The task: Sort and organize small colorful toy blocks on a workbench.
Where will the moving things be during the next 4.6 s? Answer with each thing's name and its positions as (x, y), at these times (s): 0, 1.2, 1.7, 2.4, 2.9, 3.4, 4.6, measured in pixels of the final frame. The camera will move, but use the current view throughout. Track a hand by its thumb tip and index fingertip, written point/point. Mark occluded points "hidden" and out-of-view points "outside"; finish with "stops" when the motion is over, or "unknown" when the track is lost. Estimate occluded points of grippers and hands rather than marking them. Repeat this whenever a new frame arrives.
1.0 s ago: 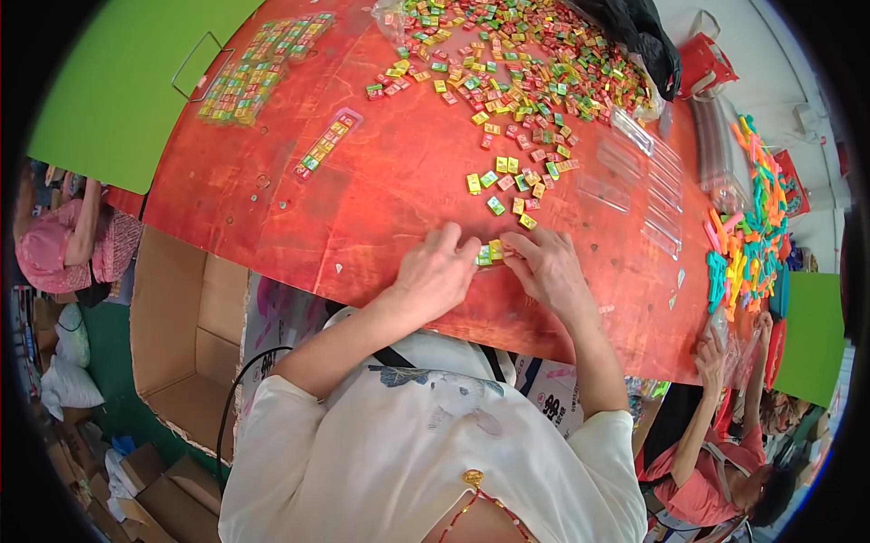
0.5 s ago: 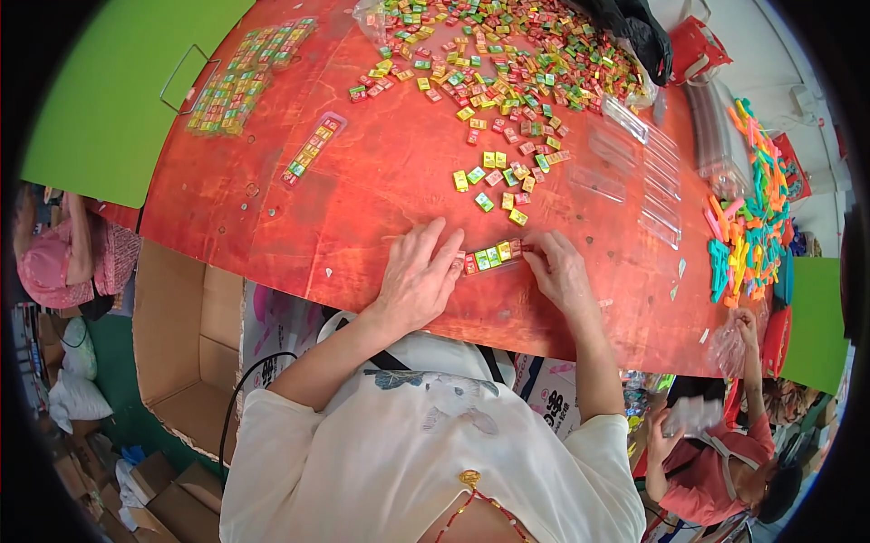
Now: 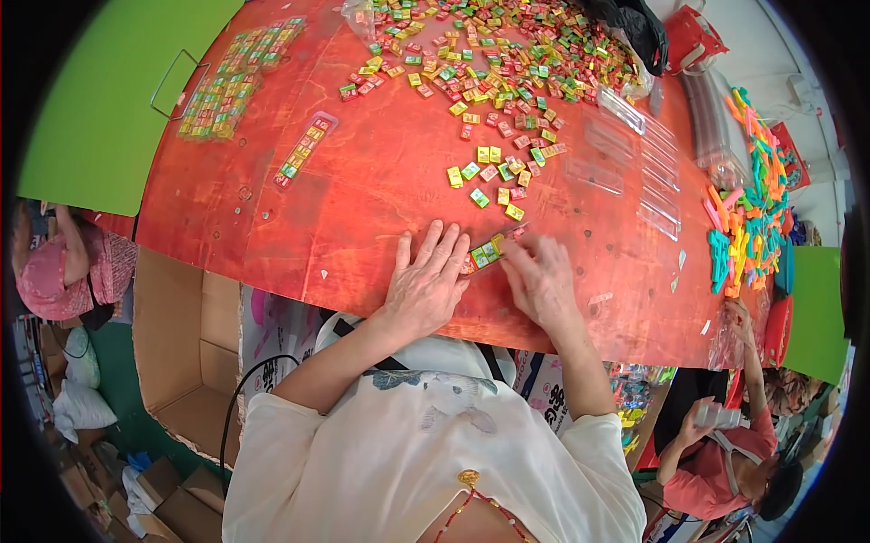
clear blister pack with a row of colorful blocks: (489, 251) (494, 247) (493, 247) (493, 248) (492, 246) (491, 245) (461, 241)
left hand: (463, 286)/(463, 238) (457, 278)/(452, 226) (459, 282)/(459, 233) (447, 289)/(456, 264) (456, 291)/(460, 268) (461, 276)/(464, 266) (420, 240)/(423, 218)
right hand: (508, 262)/(504, 242) (472, 273)/(469, 249) (489, 271)/(483, 250) (493, 280)/(483, 261) (491, 280)/(482, 262) (489, 282)/(481, 261) (494, 267)/(498, 234)

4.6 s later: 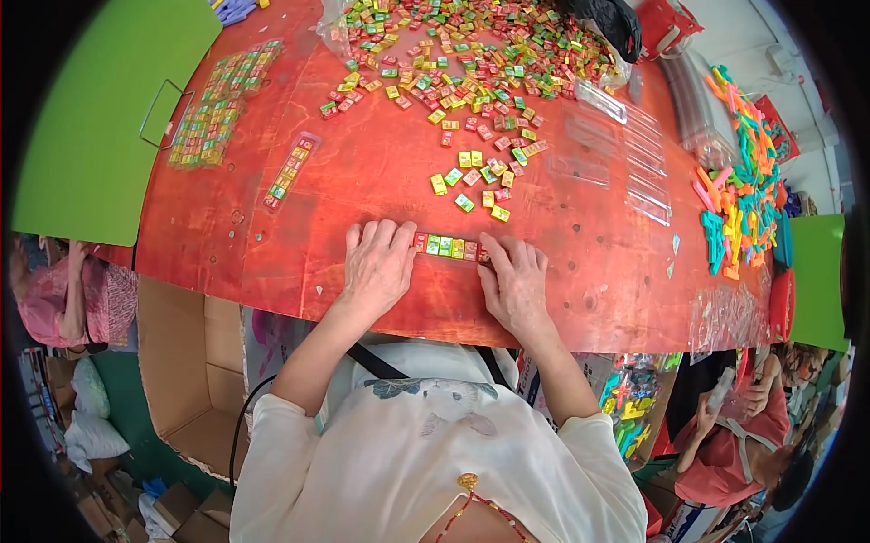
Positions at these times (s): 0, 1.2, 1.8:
right hand: (485, 270)/(486, 236) (445, 269)/(438, 241) (442, 267)/(439, 238)

